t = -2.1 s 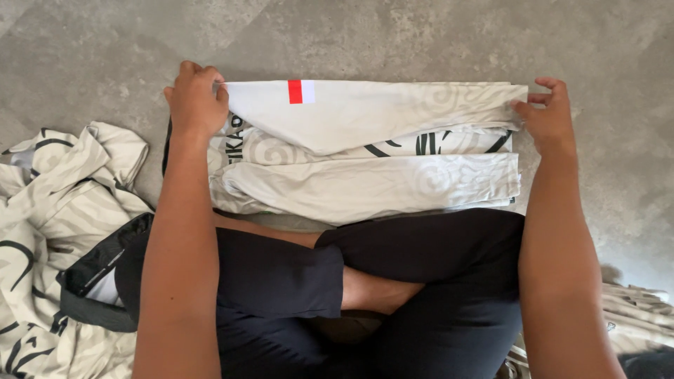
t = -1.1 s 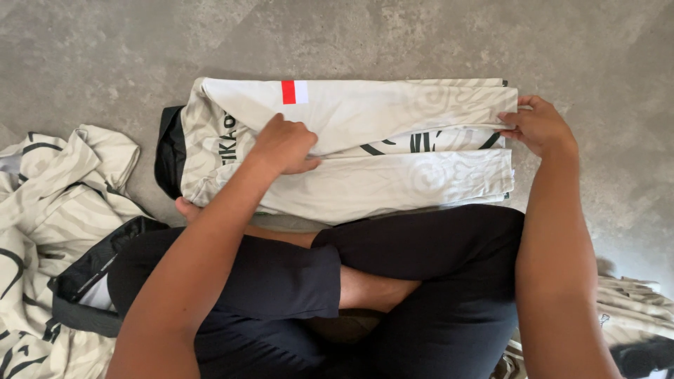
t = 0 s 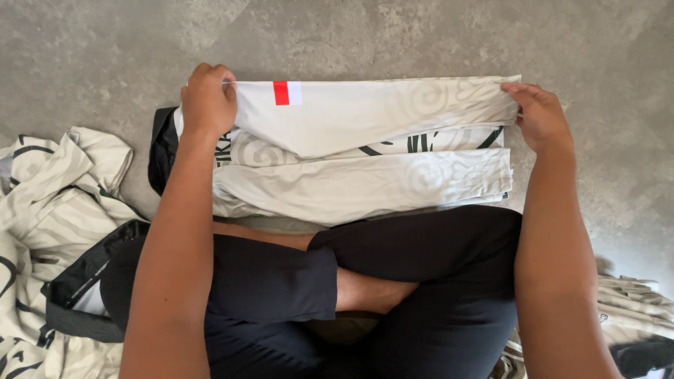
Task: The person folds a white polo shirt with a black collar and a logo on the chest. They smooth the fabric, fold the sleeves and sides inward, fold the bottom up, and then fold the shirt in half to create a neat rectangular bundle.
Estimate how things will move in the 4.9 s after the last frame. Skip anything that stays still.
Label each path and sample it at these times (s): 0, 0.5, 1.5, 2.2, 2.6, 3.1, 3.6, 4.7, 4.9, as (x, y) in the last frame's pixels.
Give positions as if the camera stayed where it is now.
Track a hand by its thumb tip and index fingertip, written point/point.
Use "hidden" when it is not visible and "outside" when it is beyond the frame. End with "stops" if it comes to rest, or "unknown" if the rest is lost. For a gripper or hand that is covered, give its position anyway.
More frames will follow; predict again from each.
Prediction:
white patterned polo shirt with black collar: (337, 147) (338, 147) (337, 149) (338, 151) (335, 152) (335, 151) (334, 150) (305, 135) (305, 135)
left hand: (229, 85)/(234, 86) (224, 85)/(230, 81) (215, 86)/(209, 77) (322, 146)/(311, 105) (325, 146)/(310, 100) (326, 146)/(309, 99) (326, 145)/(308, 99) (302, 127)/(276, 80) (303, 128)/(276, 80)
right hand: (511, 91)/(503, 87) (510, 90)/(501, 85) (512, 92)/(514, 88) (375, 137)/(384, 97) (483, 95)/(512, 81) (407, 120)/(422, 85) (450, 116)/(504, 72) (403, 111)/(409, 75) (438, 89)/(460, 64)

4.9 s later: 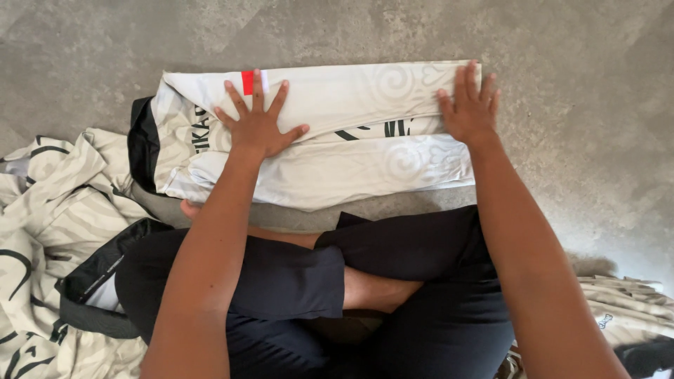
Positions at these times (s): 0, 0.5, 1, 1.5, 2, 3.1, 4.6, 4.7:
left hand: (310, 128)/(283, 82) (300, 111)/(275, 75) (299, 109)/(274, 75) (232, 81)/(237, 66) (220, 81)/(230, 75) (329, 118)/(322, 82) (320, 118)/(310, 82) (320, 118)/(311, 81)
right hand: (441, 91)/(462, 67) (404, 109)/(412, 74) (466, 80)/(483, 52) (480, 72)/(472, 54) (484, 62)/(478, 58) (418, 91)/(426, 60) (429, 85)/(440, 57) (431, 83)/(444, 55)

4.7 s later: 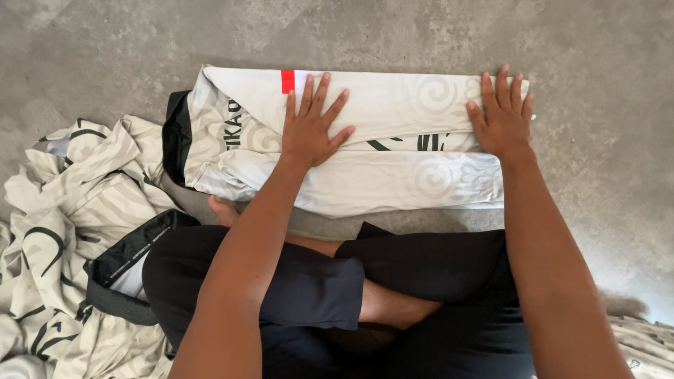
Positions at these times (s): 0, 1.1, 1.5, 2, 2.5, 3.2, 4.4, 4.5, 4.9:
white patterned polo shirt with black collar: (350, 141) (344, 141) (345, 138) (341, 133) (339, 134) (344, 154) (348, 150) (348, 150) (358, 144)
left hand: (352, 128)/(346, 89) (354, 128)/(349, 91) (353, 126)/(348, 91) (351, 121)/(348, 83) (343, 113)/(336, 75) (345, 189)/(341, 159) (398, 222)/(392, 205) (396, 218)/(390, 206) (409, 204)/(404, 194)
right hand: (470, 102)/(487, 73) (447, 114)/(467, 81) (411, 128)/(430, 91) (414, 124)/(434, 87) (420, 121)/(432, 88) (526, 148)/(507, 143) (567, 164)/(570, 165) (550, 167)/(558, 172) (504, 184)/(520, 185)

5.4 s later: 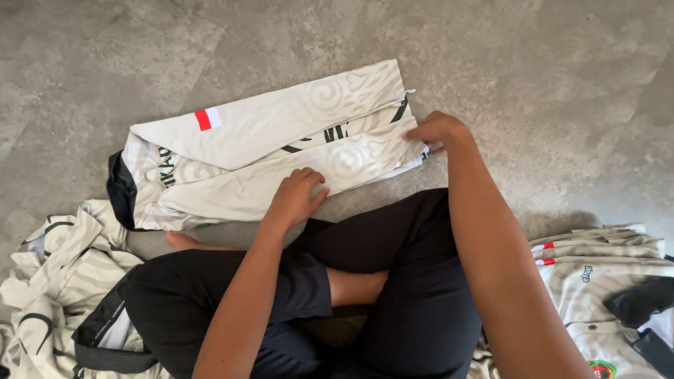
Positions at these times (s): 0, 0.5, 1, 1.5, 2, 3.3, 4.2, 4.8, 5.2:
white patterned polo shirt with black collar: (273, 154) (280, 154) (287, 147) (283, 148) (253, 155) (235, 162) (233, 163) stops
left hand: (326, 190)/(323, 184) (342, 147)/(340, 140) (394, 81)/(404, 82) (389, 86)/(395, 88) (327, 100)/(335, 98) (329, 174)/(327, 184) (330, 173)/(328, 186) (323, 167)/(322, 179) (326, 183)/(310, 186)
right hand: (405, 139)/(419, 132) (405, 137)/(414, 136) (415, 140)/(417, 136) (411, 140)/(415, 137) (341, 157)/(350, 156) (318, 128)/(325, 125) (309, 122)/(313, 115) (330, 102)/(318, 98) (328, 108)/(322, 91)

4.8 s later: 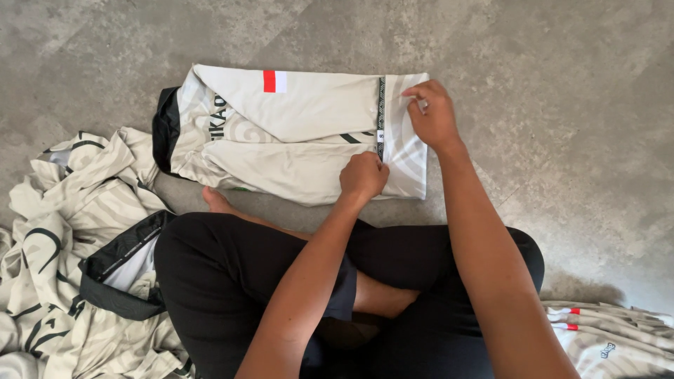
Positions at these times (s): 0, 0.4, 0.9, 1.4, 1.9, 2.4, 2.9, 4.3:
left hand: (384, 167)/(379, 178) (387, 185)/(366, 182) (386, 190)/(374, 188) (410, 180)/(390, 136) (417, 173)/(390, 136) (416, 173)/(391, 136) (400, 157)/(389, 124) (419, 179)/(410, 182)
right hand: (414, 103)/(404, 96) (408, 109)/(408, 90) (392, 114)/(400, 92) (391, 110)/(385, 90) (377, 110)/(381, 81) (404, 90)/(402, 65) (392, 103)/(398, 77) (414, 124)/(420, 118)

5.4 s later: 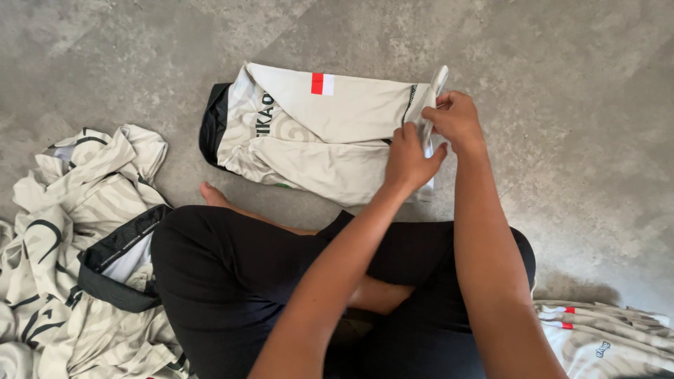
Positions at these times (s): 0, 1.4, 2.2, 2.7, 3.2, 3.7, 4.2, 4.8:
white patterned polo shirt with black collar: (324, 133) (296, 135) (263, 130) (266, 129) (299, 136) (342, 138) (345, 134) (343, 132)
left hand: (444, 150)/(415, 133) (278, 118)/(284, 118) (211, 111)/(208, 114) (232, 117)/(213, 115) (274, 126)/(268, 109) (300, 136)/(278, 139) (307, 150)/(305, 128) (300, 113)/(296, 83)
right hand: (423, 110)/(434, 107) (393, 133)/(398, 127) (388, 131)/(394, 126) (333, 154)/(326, 135) (339, 150)/(329, 129) (384, 122)/(387, 96) (402, 166)/(413, 167) (391, 110)/(397, 90)

